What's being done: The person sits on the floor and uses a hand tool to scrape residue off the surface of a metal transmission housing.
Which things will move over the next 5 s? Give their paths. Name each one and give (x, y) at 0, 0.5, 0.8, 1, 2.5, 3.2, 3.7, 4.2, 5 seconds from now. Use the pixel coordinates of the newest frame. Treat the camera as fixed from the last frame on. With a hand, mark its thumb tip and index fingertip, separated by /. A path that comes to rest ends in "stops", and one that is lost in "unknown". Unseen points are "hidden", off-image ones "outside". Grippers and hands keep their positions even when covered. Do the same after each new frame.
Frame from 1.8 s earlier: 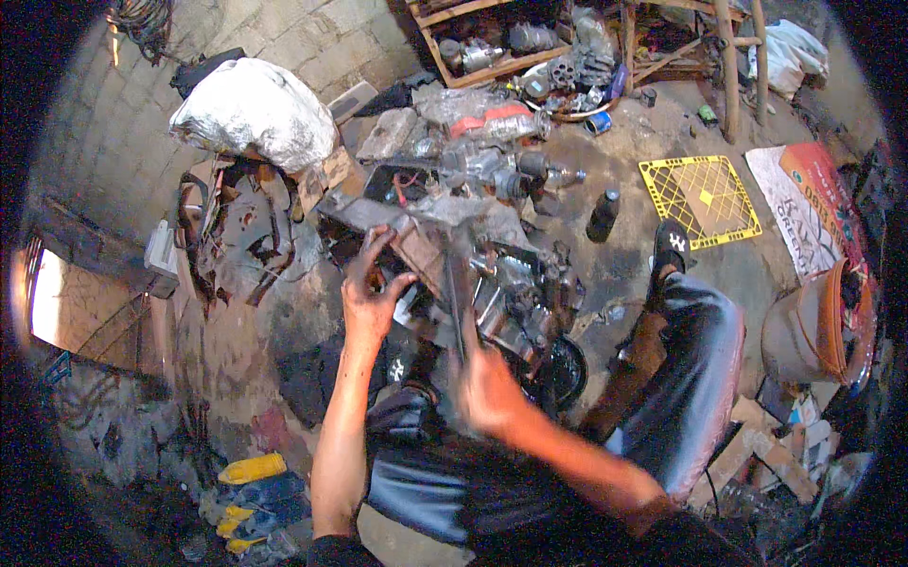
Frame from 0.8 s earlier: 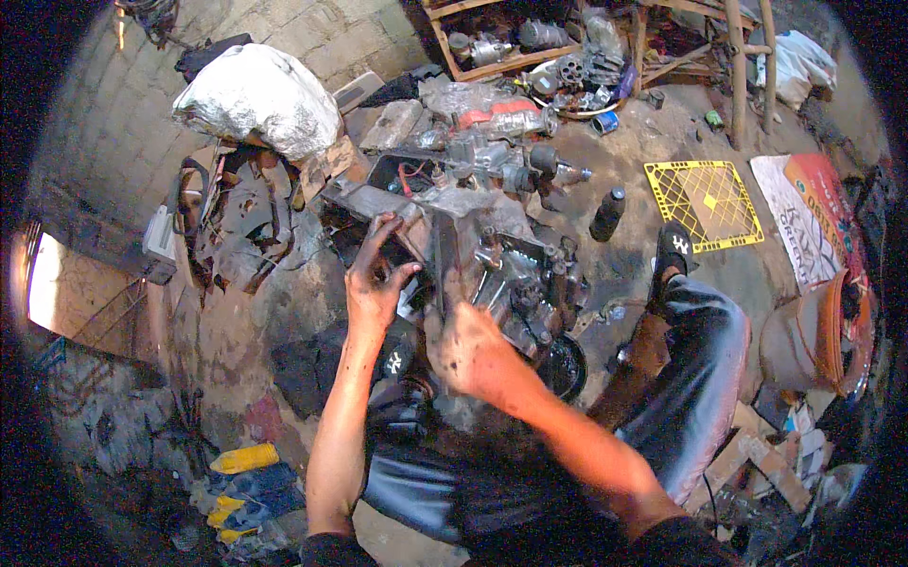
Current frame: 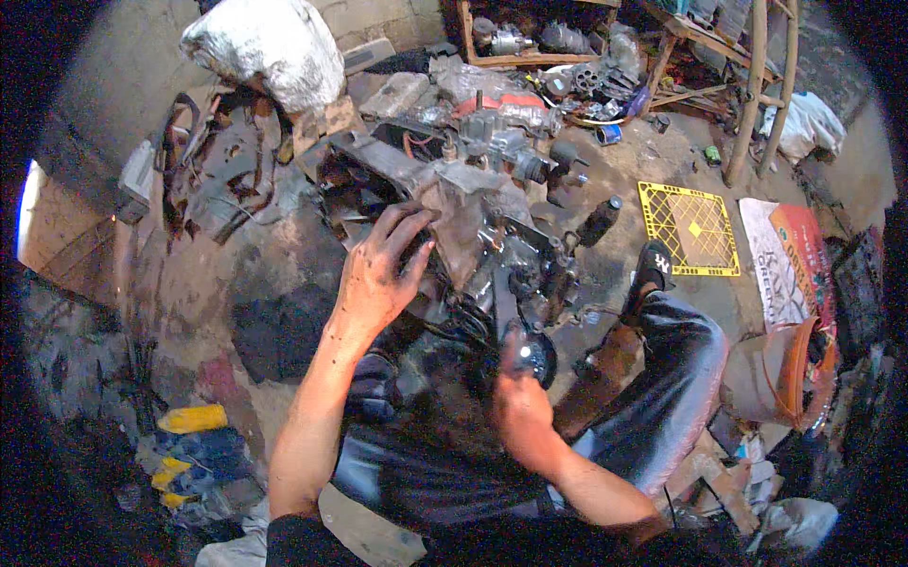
long dark hand brush: (506, 319) (525, 356) (523, 346) (533, 364) (508, 314) (502, 299) (515, 319) (516, 341) (513, 330)
left hand: (433, 252)/(434, 217) (483, 321)/(487, 285) (480, 330)/(485, 283) (479, 335)/(489, 281) (454, 334)/(478, 286) (449, 326)/(483, 290) (461, 332)/(488, 289) (457, 331)/(487, 293) (453, 340)/(483, 292)
right hand: (508, 399)/(515, 344) (528, 407)/(540, 354) (538, 410)/(544, 354) (546, 425)/(549, 372) (522, 351)/(525, 314) (519, 346)/(520, 308) (522, 376)/(529, 335) (518, 386)/(532, 338) (523, 390)/(527, 329)

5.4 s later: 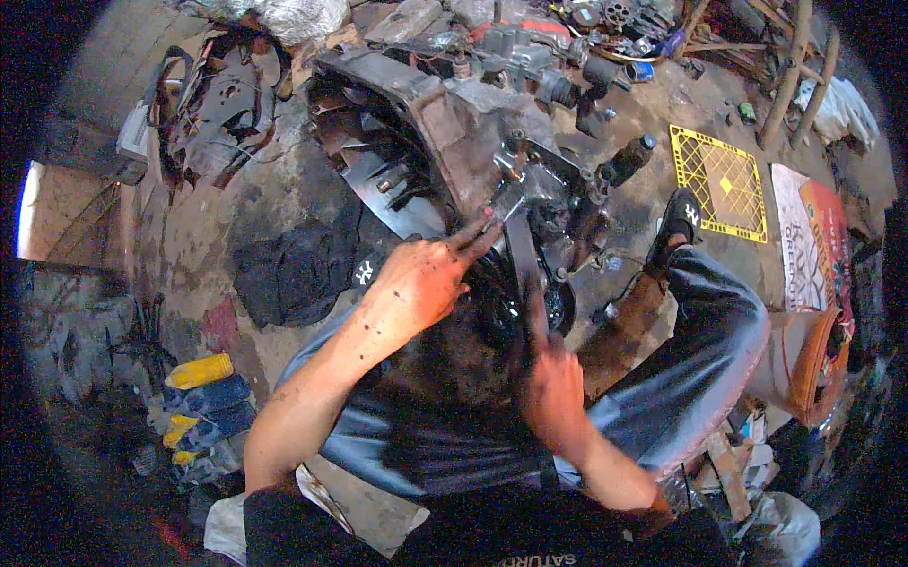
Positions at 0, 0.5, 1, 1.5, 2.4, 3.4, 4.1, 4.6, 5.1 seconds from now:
long dark hand brush: (528, 276) (514, 252) (513, 207) (521, 262) (520, 270) (518, 226) (524, 258) (550, 317) (529, 270)
left hand: (458, 290)/(495, 225) (454, 286)/(488, 227) (446, 289)/(485, 227) (453, 286)/(493, 227) (464, 302)/(493, 235) (469, 303)/(494, 243) (470, 293)/(498, 231) (499, 250)/(503, 233) (494, 256)/(495, 221)
right hand: (534, 358)/(546, 291) (521, 327)/(529, 258) (517, 312)/(529, 252) (520, 339)/(539, 279) (519, 336)/(530, 277) (519, 314)/(521, 279) (539, 352)/(546, 278) (566, 402)/(577, 334) (563, 348)/(562, 289)

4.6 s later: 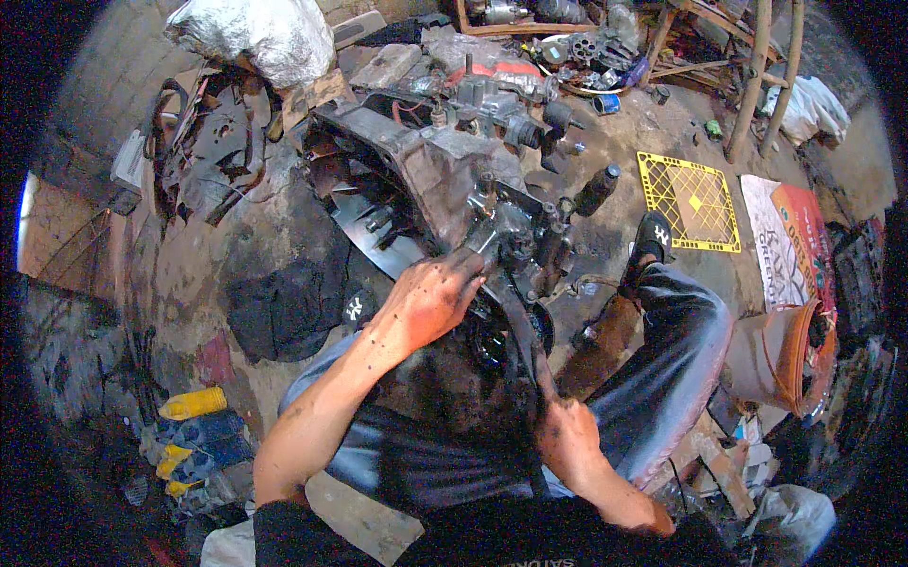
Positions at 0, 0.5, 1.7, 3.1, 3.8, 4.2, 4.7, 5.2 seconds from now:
metal transmission housing: (433, 206) (430, 211) (427, 208) (441, 218) (464, 214) (462, 211) stops
long dark hand brush: (522, 337) (501, 297) (551, 293) (594, 341) (556, 293) (564, 281) (563, 267) (567, 272)
left hand: (472, 280)/(475, 265) (468, 286)/(468, 255) (509, 264)/(504, 233) (510, 266)/(512, 240) (503, 262)/(503, 238) (498, 261)/(499, 235) (491, 264)/(492, 240) (491, 261)/(490, 238)
right hand: (544, 413)/(548, 350) (537, 365)/(532, 312) (576, 342)/(571, 327) (593, 377)/(598, 351) (545, 316)/(563, 289) (556, 305)/(557, 289) (548, 302)/(560, 277) (554, 294)/(557, 279)

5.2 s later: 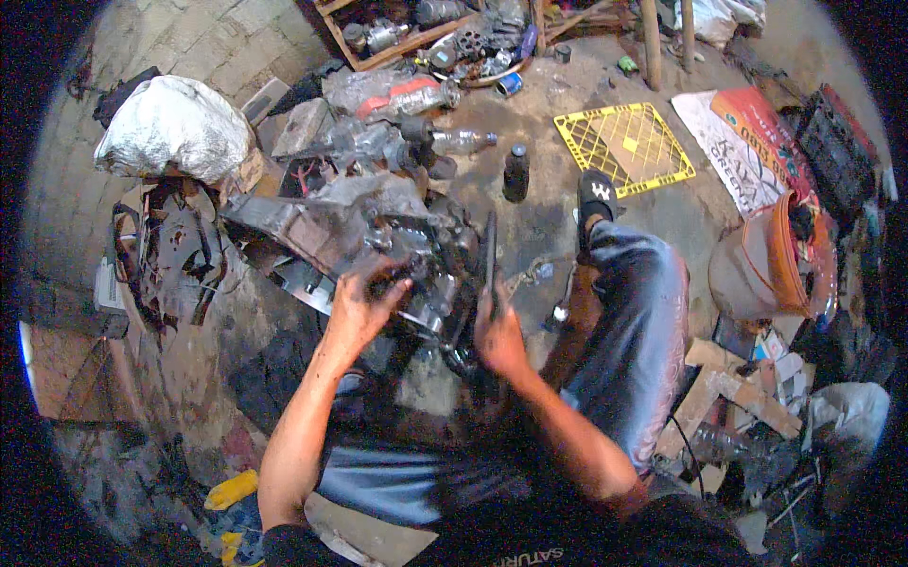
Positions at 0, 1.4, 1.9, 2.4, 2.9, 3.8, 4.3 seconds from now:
metal transmission housing: (357, 252) (357, 250) (367, 246) (369, 249) (392, 243) (437, 239) (426, 241)
long dark hand brush: (491, 269) (484, 252) (491, 282) (484, 253) (495, 283) (490, 295) (488, 273)
left hand: (405, 287)/(398, 266) (403, 288)/(400, 265) (402, 285)/(399, 262) (398, 288)/(394, 262) (399, 283)/(391, 264) (421, 199)/(413, 175) (416, 189)/(408, 173)
right hand: (482, 295)/(486, 279) (469, 303)/(487, 259) (485, 328)/(501, 286) (473, 292)/(492, 257) (495, 304)/(501, 284) (478, 339)/(497, 313) (474, 294)/(485, 284)

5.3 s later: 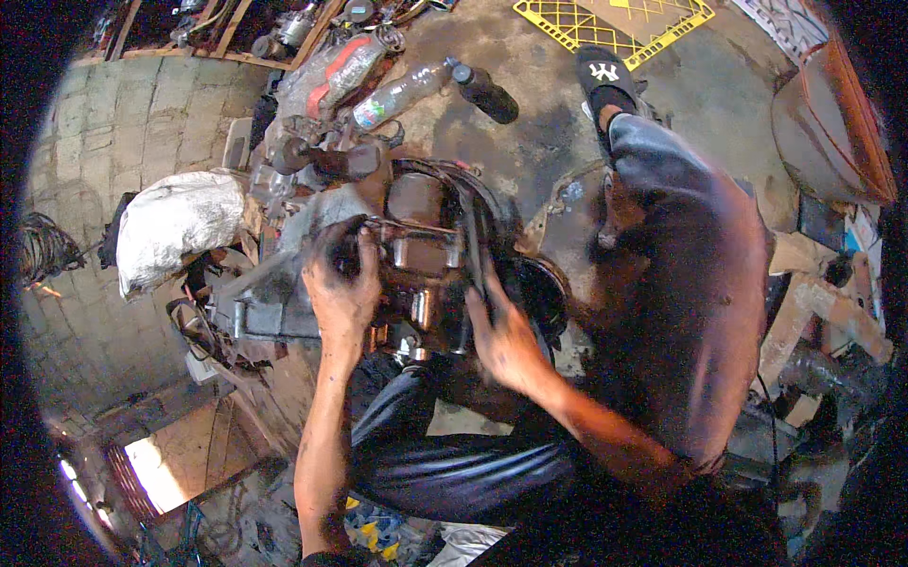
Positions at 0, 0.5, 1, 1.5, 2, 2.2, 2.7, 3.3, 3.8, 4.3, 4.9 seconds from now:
metal transmission housing: (362, 266) (347, 265) (319, 274) (298, 307) (297, 317) (298, 312) (304, 307) (300, 302) (299, 303) (298, 311) (296, 298)
long dark hand brush: (475, 255) (469, 254) (453, 253) (411, 260) (442, 237) (437, 268) (433, 243) (424, 240) (420, 253) (409, 264) (397, 114)
left hand: (360, 232)/(351, 226) (292, 258)/(302, 247) (294, 267)/(296, 258) (346, 264)/(328, 254) (370, 314)/(364, 299) (369, 310)/(369, 299) (375, 302)/(368, 286) (374, 304)/(366, 284) (368, 308)/(367, 292) (362, 320)/(355, 303) (367, 328)/(361, 316)
right hand: (474, 298)/(480, 271) (479, 318)/(484, 263) (465, 326)/(472, 271) (457, 327)/(438, 276) (476, 276)/(499, 240) (467, 295)/(495, 276) (456, 252)/(507, 260) (505, 277)/(475, 245) (505, 298)/(512, 276) (487, 316)/(482, 284) (446, 173)/(471, 124)

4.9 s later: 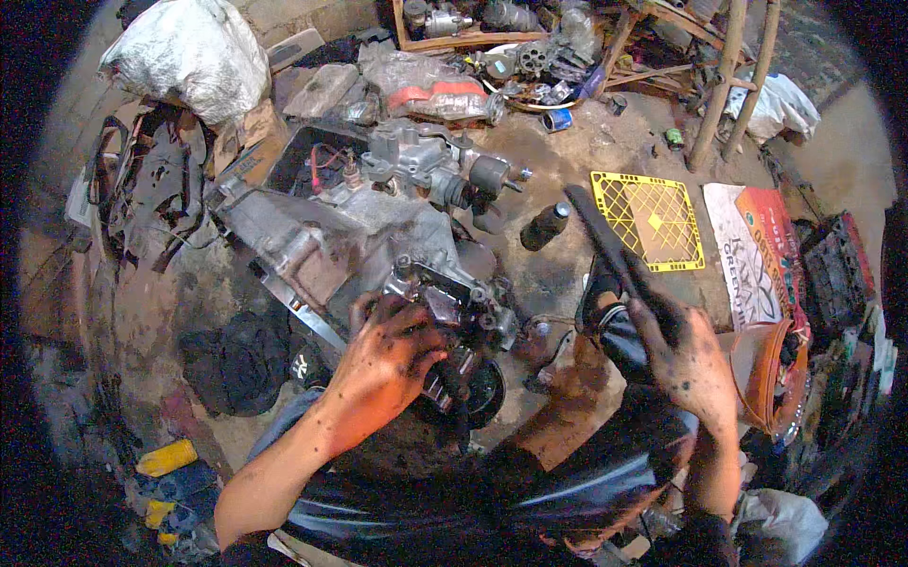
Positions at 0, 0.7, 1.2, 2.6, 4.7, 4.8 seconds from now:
metal transmission housing: (362, 276) (363, 281) (389, 305) (342, 299) (283, 340) (283, 341)
long dark hand brush: (617, 255) (596, 235) (531, 323) (508, 388) (428, 258) (418, 269)
left hand: (434, 357)/(438, 344) (505, 348)/(497, 311) (518, 325)/(518, 313) (526, 309)/(513, 282) (340, 284)/(320, 244) (336, 286)/(316, 248)
right hand: (639, 319)/(643, 297) (600, 292)/(618, 266) (543, 355)/(546, 352) (509, 386)/(522, 386) (420, 300)/(421, 273) (414, 306)/(412, 278)

